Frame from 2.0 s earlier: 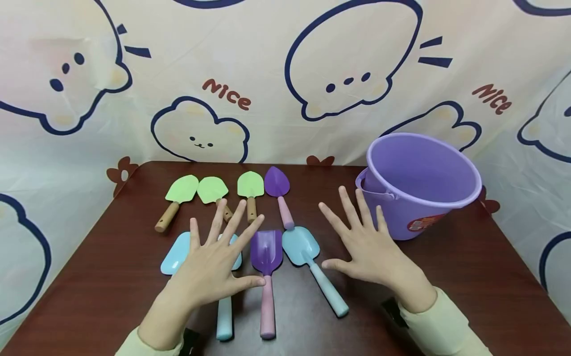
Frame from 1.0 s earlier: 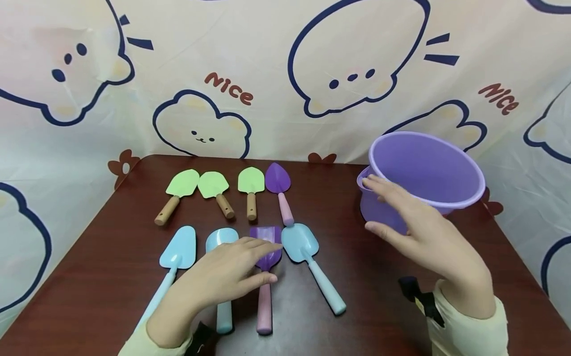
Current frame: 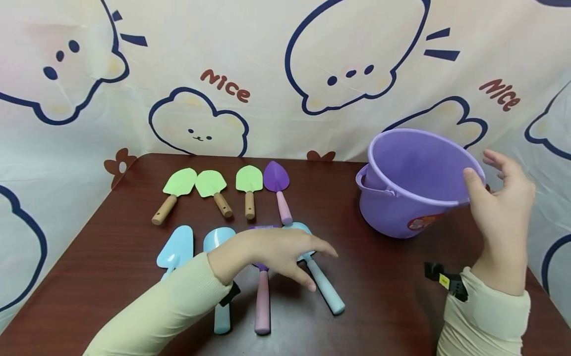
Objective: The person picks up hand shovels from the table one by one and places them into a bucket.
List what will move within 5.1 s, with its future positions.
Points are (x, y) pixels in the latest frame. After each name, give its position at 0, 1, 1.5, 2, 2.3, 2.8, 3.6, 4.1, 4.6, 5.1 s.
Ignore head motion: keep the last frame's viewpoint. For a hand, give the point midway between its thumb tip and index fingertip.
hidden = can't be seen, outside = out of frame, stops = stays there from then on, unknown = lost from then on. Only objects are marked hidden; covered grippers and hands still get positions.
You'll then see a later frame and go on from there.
light blue square-bladed shovel: (312, 265) (312, 265) (312, 265) (309, 265) (311, 261) (313, 259) (319, 255) (324, 248) (332, 224) (331, 194)
left hand: (321, 273) (328, 292) (324, 301) (319, 298) (325, 292) (329, 288) (342, 270) (348, 255) (349, 219) (345, 178)
right hand: (473, 158) (477, 172) (475, 172) (471, 174) (463, 173) (460, 174) (470, 175) (471, 175) (467, 176) (464, 176)

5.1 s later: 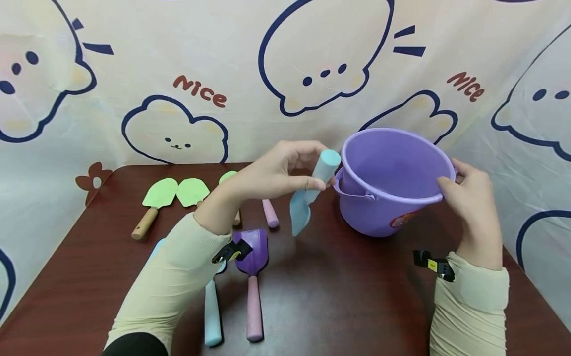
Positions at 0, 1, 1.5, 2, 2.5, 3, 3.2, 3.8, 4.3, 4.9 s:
light blue square-bladed shovel: (311, 195) (350, 118) (369, 118) (374, 135) (369, 150) (369, 158) (367, 166) (368, 175) (375, 183) (386, 192)
left hand: (324, 177) (362, 84) (381, 82) (384, 104) (378, 122) (381, 136) (379, 147) (377, 161) (390, 176) (399, 194)

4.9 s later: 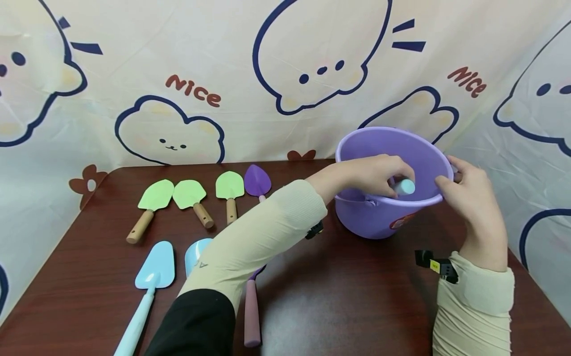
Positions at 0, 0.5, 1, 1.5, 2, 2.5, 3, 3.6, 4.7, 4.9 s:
left hand: (399, 195) (401, 205) (390, 181) (343, 176) (304, 191) (277, 200) (266, 211) (264, 217) stops

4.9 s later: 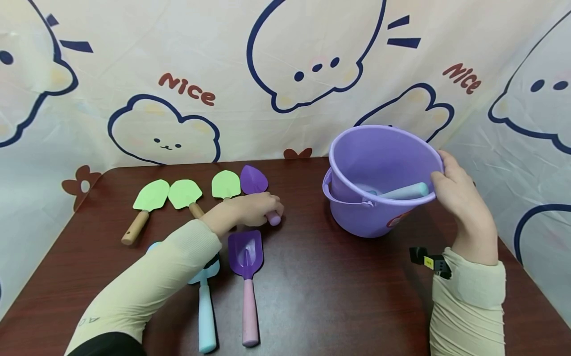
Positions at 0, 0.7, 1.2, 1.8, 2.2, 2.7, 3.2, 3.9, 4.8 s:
purple pointed shovel with pink handle: (261, 194) (265, 195) (267, 193) (269, 190) (270, 189) (271, 184) (271, 180) (276, 181) (283, 178)
left hand: (263, 218) (272, 213) (277, 208) (279, 201) (279, 195) (280, 190) (281, 186) (283, 180) (284, 163)

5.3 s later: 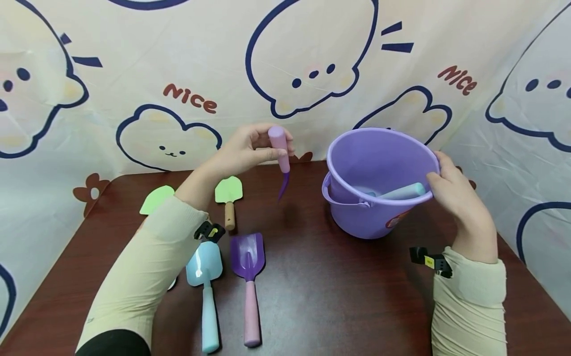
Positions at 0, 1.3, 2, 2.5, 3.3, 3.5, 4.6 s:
purple pointed shovel with pink handle: (285, 166) (310, 108) (344, 99) (358, 119) (354, 158) (356, 162) (366, 178)
left hand: (283, 148) (312, 80) (347, 69) (363, 92) (356, 137) (359, 143) (369, 183)

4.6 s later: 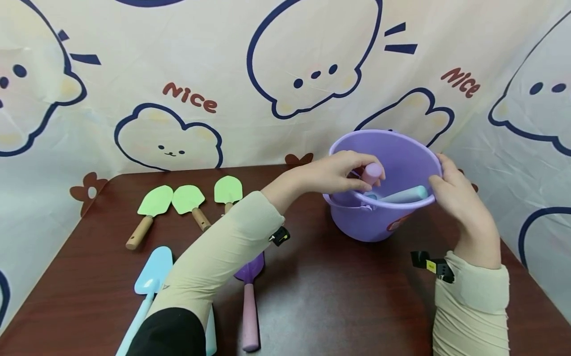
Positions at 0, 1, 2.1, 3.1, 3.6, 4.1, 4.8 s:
purple pointed shovel with pink handle: (368, 180) (373, 190) (386, 197) stops
left hand: (371, 186) (377, 199) (365, 186) (282, 229) (257, 281) (261, 317) (249, 334)

